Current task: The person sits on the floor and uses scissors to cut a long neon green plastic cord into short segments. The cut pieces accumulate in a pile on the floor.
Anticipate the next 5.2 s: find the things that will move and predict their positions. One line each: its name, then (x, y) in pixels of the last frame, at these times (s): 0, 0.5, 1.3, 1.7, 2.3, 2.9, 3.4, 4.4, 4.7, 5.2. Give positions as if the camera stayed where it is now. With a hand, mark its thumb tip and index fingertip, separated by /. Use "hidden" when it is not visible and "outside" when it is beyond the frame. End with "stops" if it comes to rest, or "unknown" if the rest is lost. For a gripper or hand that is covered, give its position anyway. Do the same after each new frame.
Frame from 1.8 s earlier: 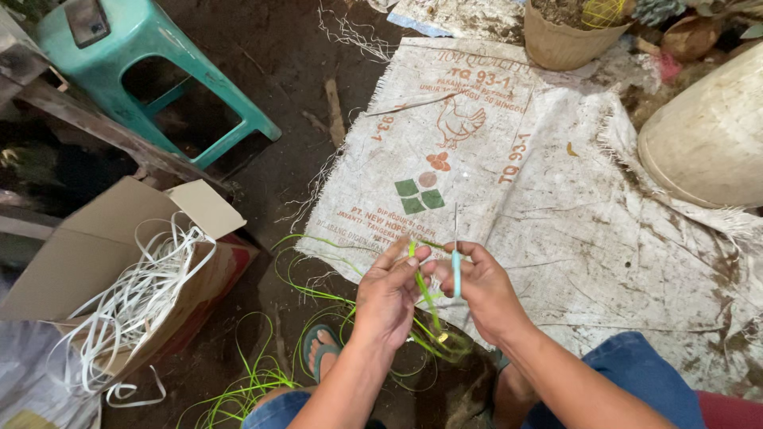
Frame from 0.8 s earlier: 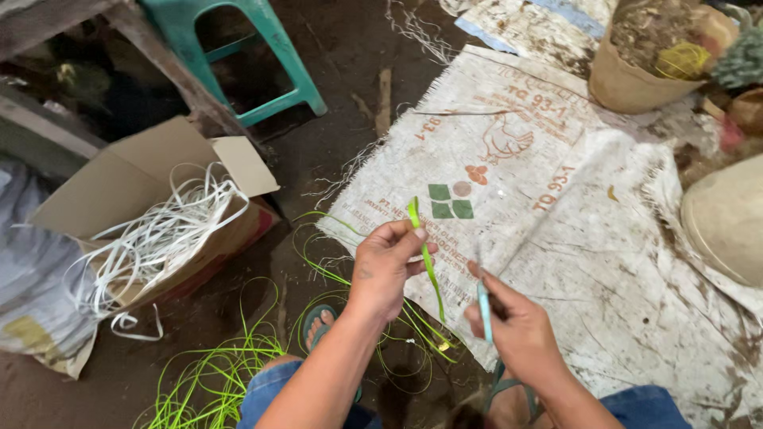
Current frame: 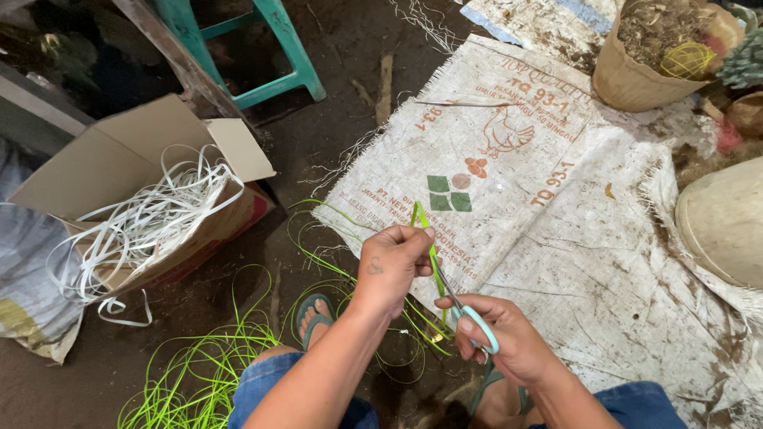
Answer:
scissors with light blue handles: (459, 310) (459, 308) (461, 302) (461, 301) (454, 298) (453, 296) (450, 297) stops
left hand: (430, 228)/(429, 242) (433, 230)/(435, 242) (437, 231)/(440, 245) (432, 226)/(439, 236) (435, 225)/(443, 233) (436, 230)/(446, 235) (429, 220)/(439, 224) (436, 219)/(447, 226) (435, 220)/(447, 225) (429, 210)/(440, 218)
right hand: (460, 320)/(440, 307) (454, 322)/(438, 301) (457, 314)/(440, 301) (457, 313)/(441, 300) (449, 310)/(433, 295) (449, 308)/(434, 294) (447, 310)/(430, 296) stops

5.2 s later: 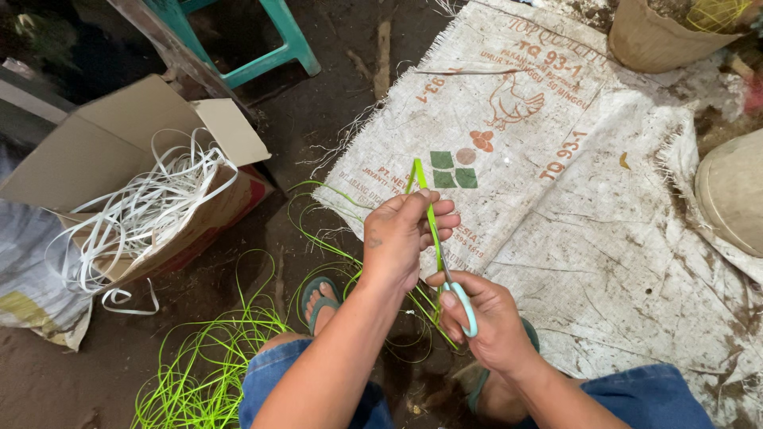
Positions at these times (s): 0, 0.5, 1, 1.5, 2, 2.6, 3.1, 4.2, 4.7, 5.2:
right hand: (445, 295)/(429, 285) (446, 293)/(429, 283) (447, 293)/(429, 283) (448, 290)/(432, 280) (446, 289)/(429, 281) (445, 290)/(428, 282) (445, 288)/(428, 280) (444, 286)/(427, 276) (448, 283)/(429, 276) (447, 280)/(428, 275)

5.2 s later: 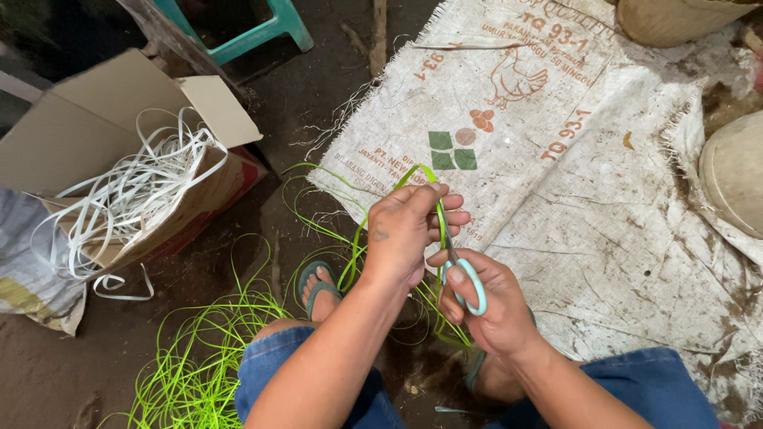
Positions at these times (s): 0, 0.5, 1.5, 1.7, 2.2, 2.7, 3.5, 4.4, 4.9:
scissors with light blue handles: (453, 260) (446, 244) stops
long neon green plastic cord: (439, 207) (430, 196) (431, 194) (435, 196) (427, 193) stops
left hand: (433, 188)/(446, 191) (422, 175)/(433, 182) (423, 177)/(436, 180) (427, 181)/(439, 183) (421, 172)/(432, 179) (425, 171)/(438, 178) stops
right hand: (452, 271)/(431, 265) (450, 255)/(430, 258) (450, 260)/(431, 258) (452, 258)/(432, 257) (446, 258)/(429, 258) stops

